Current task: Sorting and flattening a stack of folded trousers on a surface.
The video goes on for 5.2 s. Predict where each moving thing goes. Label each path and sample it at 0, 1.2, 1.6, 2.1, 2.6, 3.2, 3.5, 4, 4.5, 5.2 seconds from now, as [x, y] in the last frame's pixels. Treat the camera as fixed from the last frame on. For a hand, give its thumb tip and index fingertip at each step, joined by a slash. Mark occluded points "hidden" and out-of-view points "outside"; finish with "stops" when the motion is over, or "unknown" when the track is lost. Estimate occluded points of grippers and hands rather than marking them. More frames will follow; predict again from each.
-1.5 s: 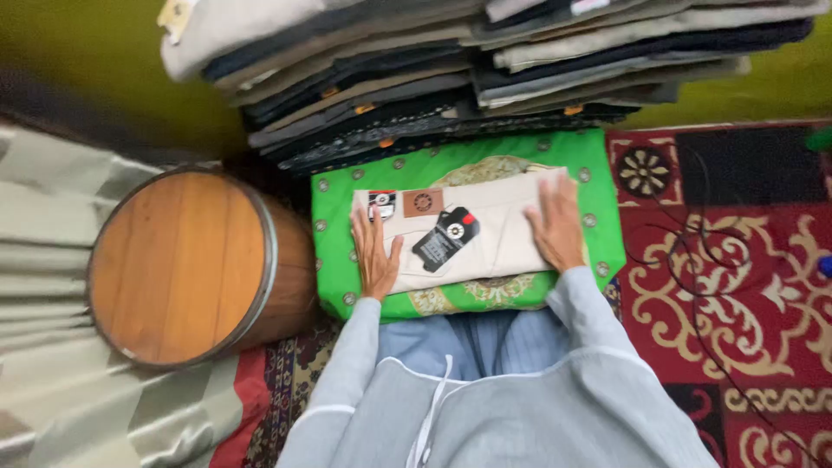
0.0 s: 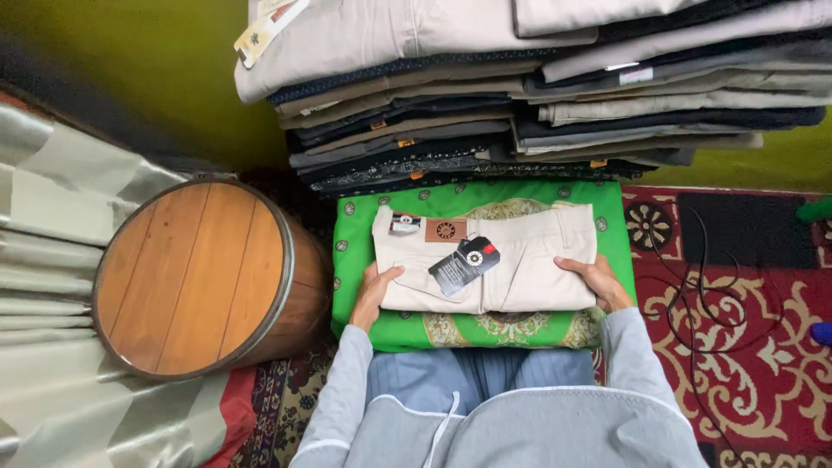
cream folded trousers with black tag: [484, 259] [432, 233] [451, 234] [451, 234] [451, 234] [451, 234] [451, 234] [451, 234] [451, 234] hidden
beige folded trousers with paper tags: [611, 12] [611, 12] [611, 12] [611, 12] outside outside outside [664, 67] [485, 289] [430, 243]
left hand: [407, 264]/[400, 263] [359, 258]/[332, 234] [385, 220]/[367, 198] [441, 193]/[439, 165] [569, 22]/[581, 45] outside outside outside/[479, 6] [382, 274]/[375, 271] [342, 263]/[324, 267]
right hand: [550, 258]/[561, 251] [511, 224]/[535, 188] [477, 207]/[488, 184] [492, 193]/[494, 172] outside [823, 4]/[760, 1] outside outside [566, 281]/[583, 260] [516, 248]/[539, 243]

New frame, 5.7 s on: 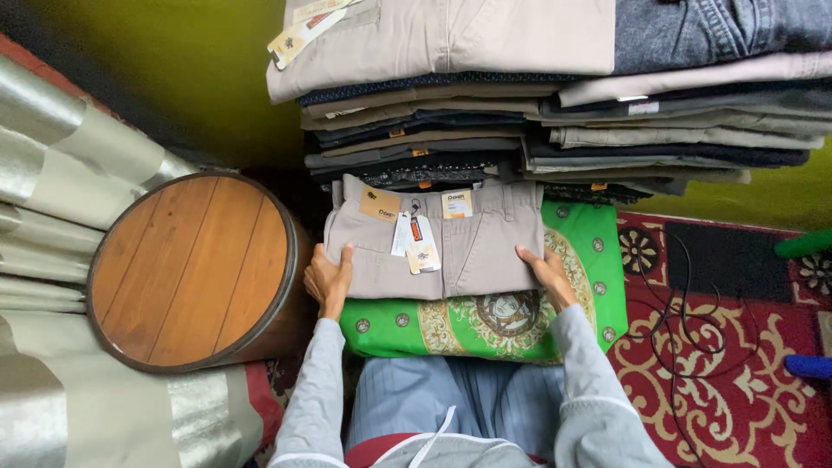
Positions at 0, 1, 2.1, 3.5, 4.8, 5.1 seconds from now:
beige folded trousers with paper tags: [442, 35] [442, 35] [442, 35] outside [444, 243] [439, 246]
left hand: [346, 247]/[330, 255] [390, 223]/[368, 197] [411, 232]/[389, 207] [406, 58]/[432, 63] [358, 270]/[345, 270] [354, 287]/[346, 286]
right hand: [513, 247]/[522, 249] [471, 215]/[487, 193] [452, 260]/[463, 230] [586, 2]/[604, 13] [533, 257]/[540, 253] [527, 256]/[538, 252]

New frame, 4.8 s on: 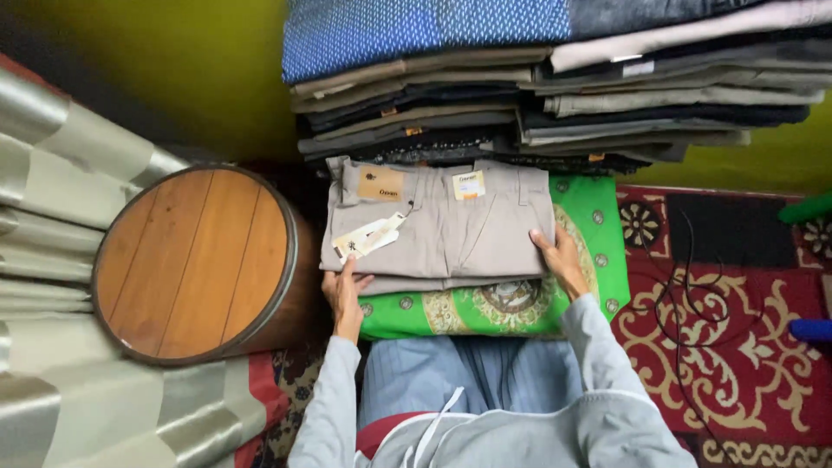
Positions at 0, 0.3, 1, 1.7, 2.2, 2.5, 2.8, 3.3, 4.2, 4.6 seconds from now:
dark denim trousers with red tag: [676, 13] [676, 13] [676, 13] [676, 13] [676, 13] [676, 13] [676, 13] [676, 13] [676, 13] outside
left hand: [352, 253]/[340, 253] [350, 270]/[342, 269] [348, 182]/[351, 187] [349, 181]/[332, 174] [385, 207]/[363, 180] [386, 205]/[364, 179] [385, 206]/[364, 180] [438, 214]/[435, 185] [537, 129]/[541, 102] [588, 22]/[580, 16]
right hand: [531, 231]/[538, 227] [525, 231]/[536, 226] [437, 221]/[446, 195] [434, 225]/[445, 197] [418, 216]/[426, 190] [411, 203]/[429, 178] [447, 222]/[453, 193] [466, 217]/[474, 187] outside outside

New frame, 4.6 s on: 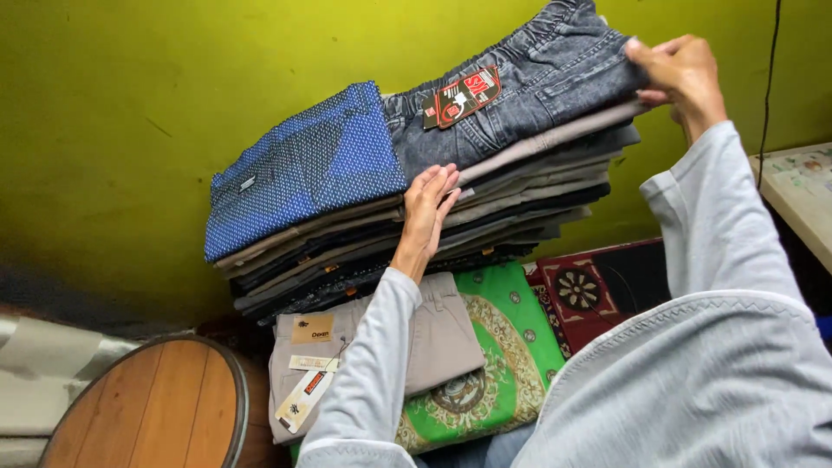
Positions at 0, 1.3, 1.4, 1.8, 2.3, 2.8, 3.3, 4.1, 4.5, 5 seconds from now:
dark denim trousers with red tag: [514, 101] [541, 316] [482, 335] [385, 344] [377, 339] [364, 347] stops
left hand: [443, 171]/[441, 165] [399, 323]/[386, 275] [365, 359]/[343, 303] [322, 379]/[302, 356] [306, 370]/[289, 351] [359, 325]/[344, 306] [353, 322]/[338, 308] [367, 316]/[366, 310] [370, 308]/[375, 308] [359, 323]/[356, 300]
right hand: [624, 39]/[648, 60] [702, 310]/[648, 234] [620, 327]/[577, 269] [474, 338]/[456, 307] [469, 324]/[455, 298] [399, 301]/[397, 281] [393, 302]/[396, 280] [379, 309]/[385, 300] [379, 312]/[379, 303] [368, 335]/[366, 316]

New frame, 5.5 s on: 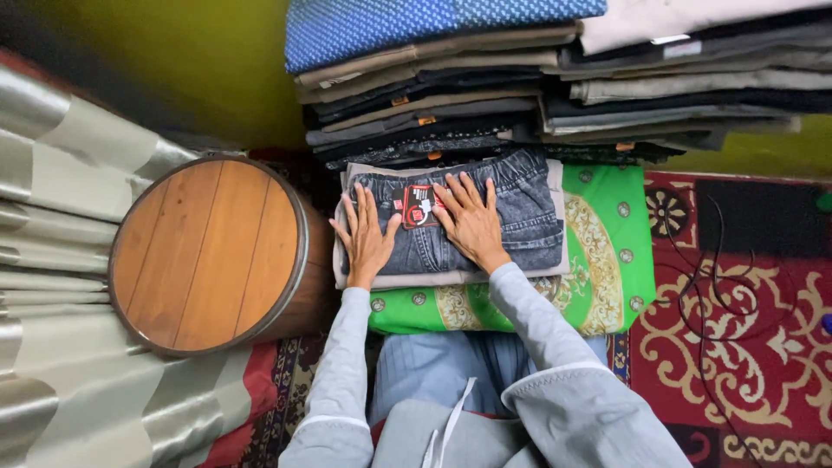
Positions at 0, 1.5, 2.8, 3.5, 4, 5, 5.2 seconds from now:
blue patterned folded garment: [442, 23] [442, 23] [442, 23] [442, 23] [442, 23] outside outside
left hand: [398, 216]/[370, 189] [454, 221]/[432, 186] [346, 217]/[342, 214] [448, 211]/[431, 181] [455, 214]/[432, 180] [469, 62]/[458, 33] [465, 62]/[448, 27]
right hand: [433, 211]/[434, 187] [470, 282]/[449, 254] [418, 238]/[421, 203] [459, 215]/[455, 182] [473, 217]/[482, 182] outside outside

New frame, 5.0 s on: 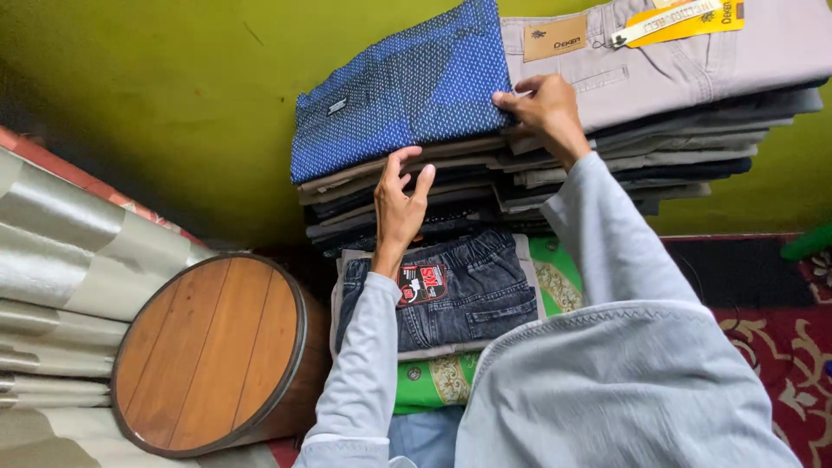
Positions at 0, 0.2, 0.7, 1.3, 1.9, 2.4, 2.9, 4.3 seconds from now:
blue patterned folded garment: [403, 97] [405, 94] [405, 88] [412, 104] [436, 280] [433, 284] stops
left hand: [430, 167]/[420, 148] [427, 168]/[413, 144] [389, 150]/[387, 148] [306, 147]/[319, 161] [373, 333]/[367, 337] [356, 363]/[341, 356] [498, 268]/[496, 236] [508, 278]/[494, 236]
right hand: [491, 94]/[515, 89] [491, 72]/[514, 77] [516, 83]/[518, 73] [506, 126]/[516, 83] [533, 313]/[534, 286] [531, 306]/[539, 290] [540, 305]/[546, 307] [521, 312]/[536, 316]

